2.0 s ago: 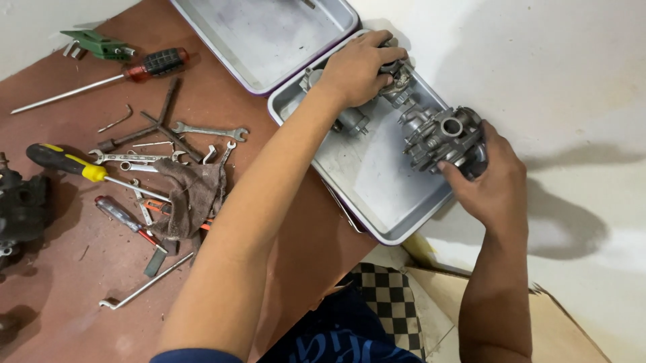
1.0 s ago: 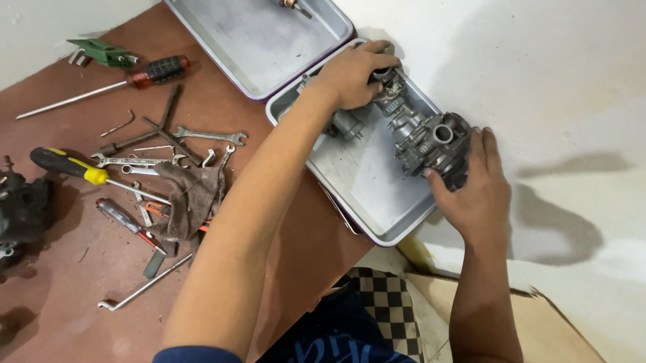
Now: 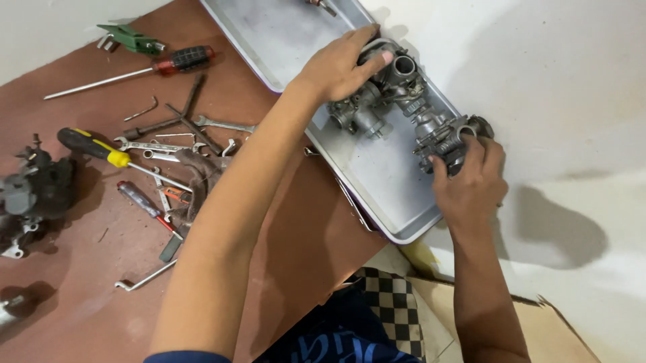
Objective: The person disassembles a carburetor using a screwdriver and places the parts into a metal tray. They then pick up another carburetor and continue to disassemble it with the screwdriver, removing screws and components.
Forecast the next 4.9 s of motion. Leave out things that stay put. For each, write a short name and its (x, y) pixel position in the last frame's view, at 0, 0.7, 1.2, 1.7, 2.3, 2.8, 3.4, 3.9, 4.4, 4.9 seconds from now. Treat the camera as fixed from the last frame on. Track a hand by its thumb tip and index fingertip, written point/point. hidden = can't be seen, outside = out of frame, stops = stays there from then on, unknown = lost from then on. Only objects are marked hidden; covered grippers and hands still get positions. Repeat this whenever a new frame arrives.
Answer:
large dark metal carburetor: (451, 143) (470, 136) stops
small grey carburetor: (38, 187) (38, 187) (38, 187) (38, 187) (38, 187) (38, 187) (38, 187) (38, 187) (38, 187) (18, 180)
left hand: (386, 57)/(372, 27) (324, 57)/(310, 63) (297, 64)/(283, 68) (292, 64)/(280, 70) (283, 72)/(266, 81) (324, 122)/(340, 84) (310, 115)/(318, 64) (208, 148)/(200, 133) (104, 167)/(77, 141) (50, 171)/outside
right hand: (436, 156)/(467, 135) (360, 145)/(381, 100) (365, 121)/(366, 84) (378, 99)/(391, 60) (338, 107)/(344, 75) (340, 113)/(336, 96) (331, 112)/(329, 85) (217, 151)/(209, 131) (126, 168)/(106, 153) (49, 159)/(18, 148)

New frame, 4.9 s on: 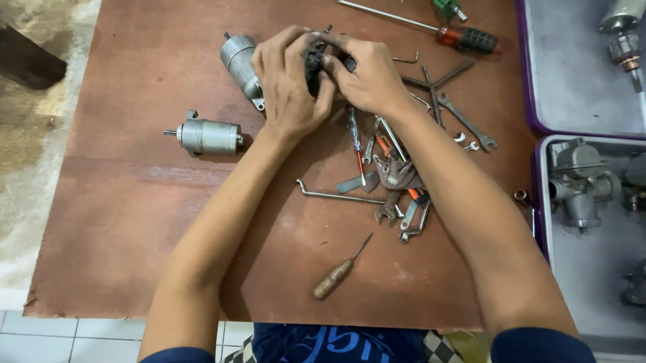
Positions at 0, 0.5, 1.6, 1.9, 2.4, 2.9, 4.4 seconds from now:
small grey carburetor: (315, 67) (311, 83) (321, 158) (327, 146) (319, 122) (322, 140) (330, 142)
dirty brown rag: (399, 173) (399, 173) (399, 173) (399, 173) (399, 173) (399, 173) (411, 178)
left hand: (325, 70)/(313, 32) (270, 56)/(258, 20) (260, 48)/(273, 37) (250, 39)/(264, 37) (266, 50)/(270, 39) (313, 115)/(319, 100) (318, 121)/(324, 103)
right hand: (333, 62)/(322, 39) (335, 82)/(328, 74) (340, 148)/(359, 160) (337, 137)/(345, 149) (334, 108)/(333, 111) (332, 121)/(342, 129) (371, 140)/(391, 141)

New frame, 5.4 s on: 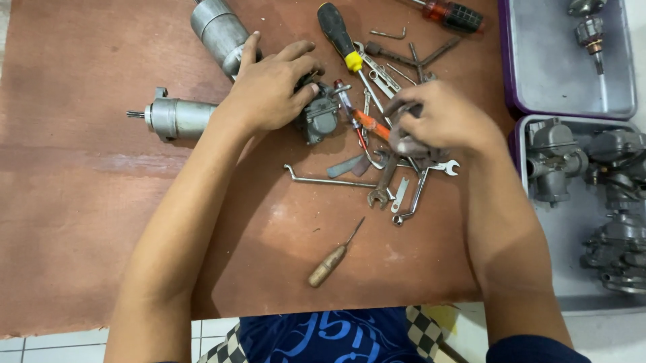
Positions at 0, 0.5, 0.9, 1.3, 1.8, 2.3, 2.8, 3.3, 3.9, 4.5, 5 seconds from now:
dirty brown rag: (412, 136) (439, 81) (401, 54) stops
orange utility knife: (376, 126) (376, 126) (376, 126) (393, 124) (365, 129) (365, 129) (356, 128) stops
wooden-handled awl: (332, 260) (332, 260) (332, 260) (332, 260) (332, 260) (332, 260) (332, 260) (332, 260) (346, 225) (356, 125) (395, 168)
rusty open-end wrench: (386, 179) (386, 179) (386, 179) (386, 179) (386, 179) (393, 144) (377, 143) stops
left hand: (309, 88)/(316, 67) (309, 88)/(314, 69) (308, 89)/(314, 69) (309, 89)/(316, 70) (310, 89)/(318, 71) (308, 88)/(316, 71) (308, 89)/(315, 69) (309, 89)/(316, 71) (309, 90)/(315, 69) (294, 84)/(299, 25) (282, 89)/(303, 18)
right hand: (413, 121)/(395, 114) (459, 25)/(446, 13) (420, 44)/(420, 23) (401, 139)/(418, 135) (420, 130)/(411, 121) (381, 146)/(378, 138) (365, 146)/(368, 131) (384, 156)/(380, 141) (372, 207)/(367, 208) (393, 122)/(384, 113) (350, 101)/(345, 97)

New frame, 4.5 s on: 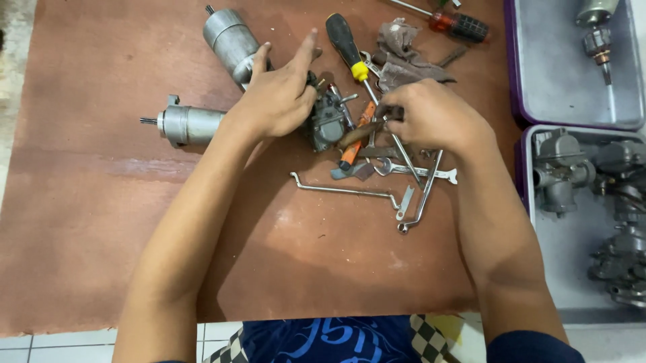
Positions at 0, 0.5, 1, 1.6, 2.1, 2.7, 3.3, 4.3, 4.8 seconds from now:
small grey carburetor: (327, 121) (329, 123) (327, 125) (321, 133) (323, 142) (329, 136) (332, 151) stops
wooden-handled awl: (363, 131) (403, 176) stops
left hand: (302, 91)/(308, 34) (291, 96)/(313, 28) (297, 85)/(311, 28) (296, 68)/(311, 11) (309, 79)/(334, 36) (318, 92)/(348, 50) (329, 117)/(373, 85) (331, 121)/(346, 100) (326, 123)/(337, 106)
right hand: (399, 128)/(390, 119) (357, 108)/(353, 104) (357, 113)/(358, 113) (354, 135)/(349, 134) (364, 154)/(352, 148) (383, 130)/(370, 123) (384, 128)/(368, 118) (377, 134)/(365, 119) (378, 135)/(369, 122)

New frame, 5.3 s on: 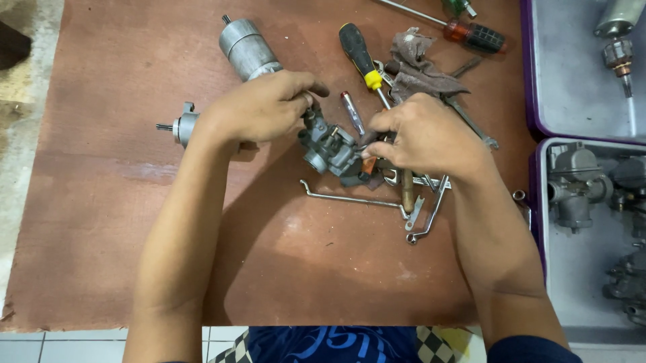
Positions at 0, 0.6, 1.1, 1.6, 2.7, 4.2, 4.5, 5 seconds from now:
small grey carburetor: (330, 147) (310, 144) (313, 144) (311, 141) (315, 152) (319, 148) (315, 141) (321, 150)
left hand: (304, 103)/(319, 110) (304, 115)/(315, 110) (298, 109)/(318, 100) (296, 110)/(322, 100) (294, 105)/(326, 83) (308, 119)/(330, 110) (304, 121)/(322, 112) (309, 159)/(329, 134)
right hand: (372, 148)/(366, 137) (320, 173)/(328, 165) (362, 124)/(353, 93) (349, 126)/(342, 112) (343, 142)/(348, 130) (343, 142)/(344, 131) (336, 136)/(340, 130) (342, 159)/(345, 142)

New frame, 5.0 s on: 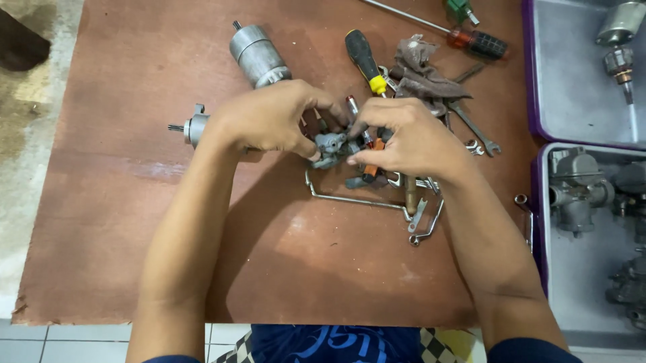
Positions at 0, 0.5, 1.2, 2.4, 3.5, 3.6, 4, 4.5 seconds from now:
small grey carburetor: (331, 147) (334, 130) (331, 139) (329, 121) (327, 128) (327, 127) stops
dark-handled screwdriver: hidden hidden hidden hidden (403, 69) (405, 67) (402, 66) (405, 54)
left hand: (319, 156)/(339, 132) (315, 143)/(334, 113) (305, 163)/(313, 129) (336, 153)/(307, 107) (336, 144)/(310, 112) (337, 145)/(310, 112) (337, 144)/(311, 108) (338, 139)/(312, 108)
right hand: (352, 156)/(355, 139) (345, 150)/(356, 134) (356, 133)/(348, 120) (350, 114)/(325, 95) outside (420, 6)/outside outside/(419, 35) outside/(424, 22)

